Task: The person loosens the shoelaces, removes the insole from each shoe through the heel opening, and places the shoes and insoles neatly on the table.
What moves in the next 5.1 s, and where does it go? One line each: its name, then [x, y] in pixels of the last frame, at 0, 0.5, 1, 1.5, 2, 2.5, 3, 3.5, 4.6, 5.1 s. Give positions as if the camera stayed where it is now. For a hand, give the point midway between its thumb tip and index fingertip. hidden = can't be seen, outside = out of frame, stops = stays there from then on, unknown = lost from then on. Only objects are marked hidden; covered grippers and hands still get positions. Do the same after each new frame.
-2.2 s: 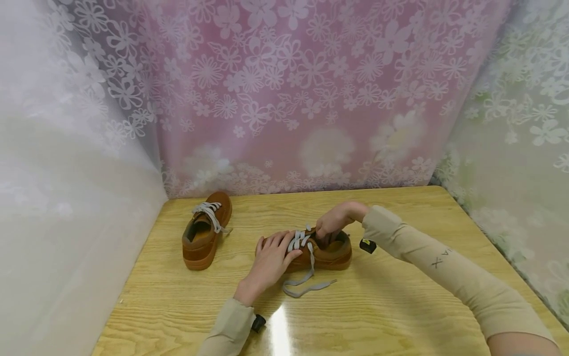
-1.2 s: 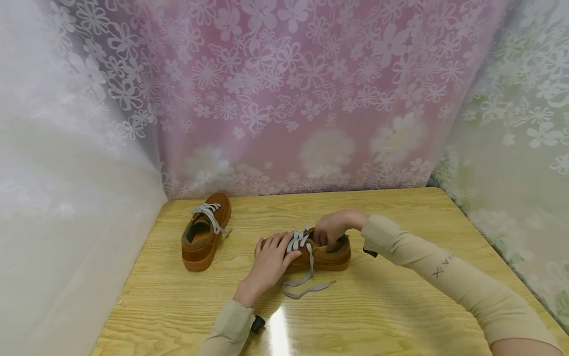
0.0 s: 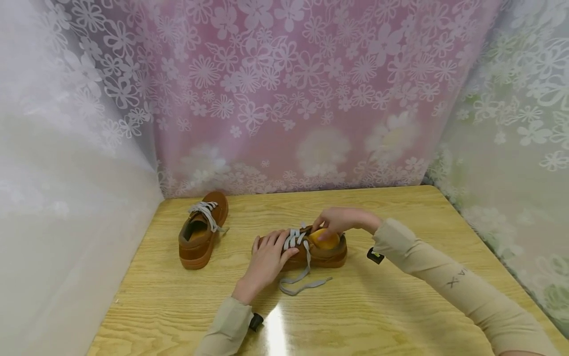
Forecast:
yellow-orange insole: [325, 239] [328, 237] [334, 236] [333, 234] [333, 234] [336, 235] [343, 232] [347, 233] [372, 216] [374, 214]
right hand: [320, 237] [332, 226] [350, 223] [324, 242] [329, 246] [337, 239] [351, 236] [339, 246] [362, 219] [368, 213]

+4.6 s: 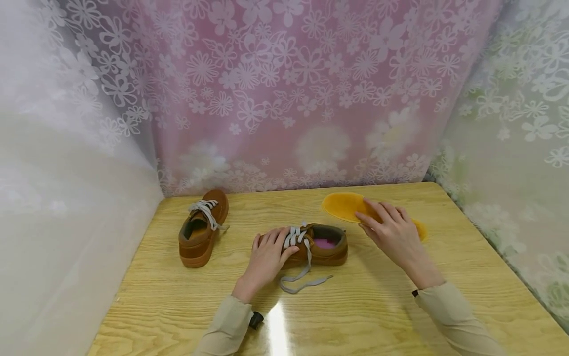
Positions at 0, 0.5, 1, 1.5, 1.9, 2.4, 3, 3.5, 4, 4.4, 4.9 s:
yellow-orange insole: [373, 215] [375, 212] [372, 238] [372, 237] [379, 224] stops
right hand: [363, 218] [369, 211] [368, 233] [373, 243] [378, 233] [382, 227] [340, 214] [317, 217] [318, 224] [320, 227] [318, 232]

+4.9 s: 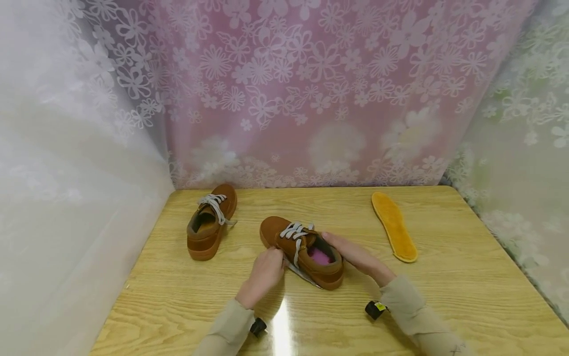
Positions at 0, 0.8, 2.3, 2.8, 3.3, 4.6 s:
brown sneaker with grey laces: [301, 250] [287, 244] [272, 232] [258, 218] stops
left hand: [290, 265] [273, 238] [274, 237] [258, 222] [254, 222] [202, 216]
right hand: [326, 233] [311, 248] [287, 228] [272, 213] [274, 213] [212, 237]

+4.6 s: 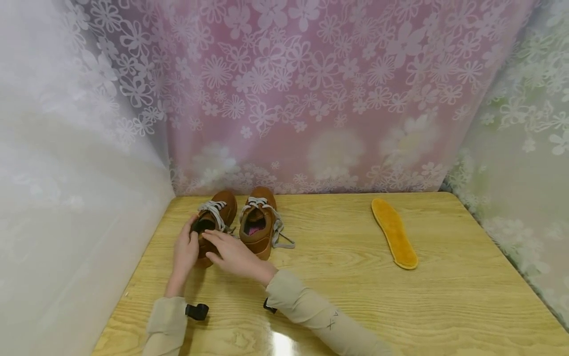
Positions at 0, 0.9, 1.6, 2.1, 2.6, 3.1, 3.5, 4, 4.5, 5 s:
brown sneaker with grey laces: [211, 227] [210, 241] [222, 261] [228, 265] [232, 269] [245, 277] [257, 276] [260, 276] [271, 274] [288, 272]
left hand: [202, 221] [211, 222] [221, 229] [220, 230] [212, 241] [227, 254] [242, 262] [249, 269] [260, 269] [279, 266]
right hand: [212, 243] [223, 253] [244, 258] [253, 264] [258, 278] [278, 274] [294, 266] [292, 254] [298, 258] [316, 248]

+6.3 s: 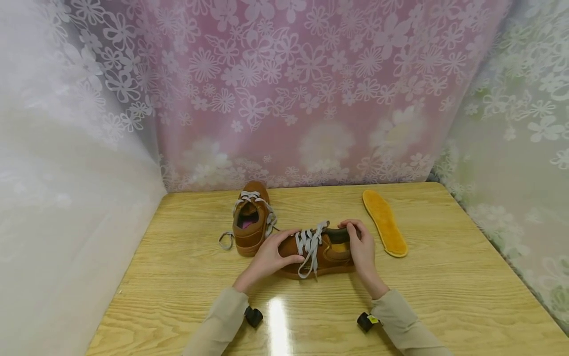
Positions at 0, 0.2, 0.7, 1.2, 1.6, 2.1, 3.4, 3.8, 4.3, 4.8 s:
right hand: [350, 223] [351, 221] [349, 220] [320, 227] [319, 230] [323, 221] [335, 208] [352, 196] [334, 205] [323, 220]

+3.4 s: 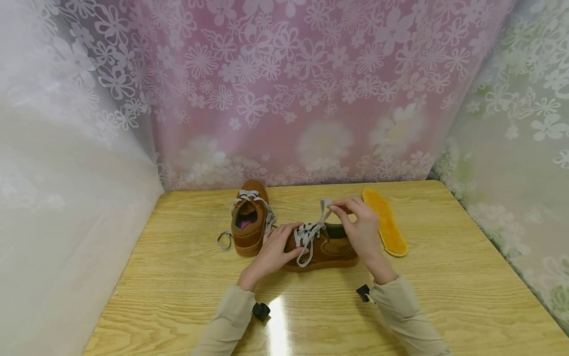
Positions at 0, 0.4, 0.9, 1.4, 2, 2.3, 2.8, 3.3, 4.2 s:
right hand: [336, 208] [352, 196] [335, 204] [323, 220] [328, 224] [331, 214] [321, 232] [338, 208] [328, 218]

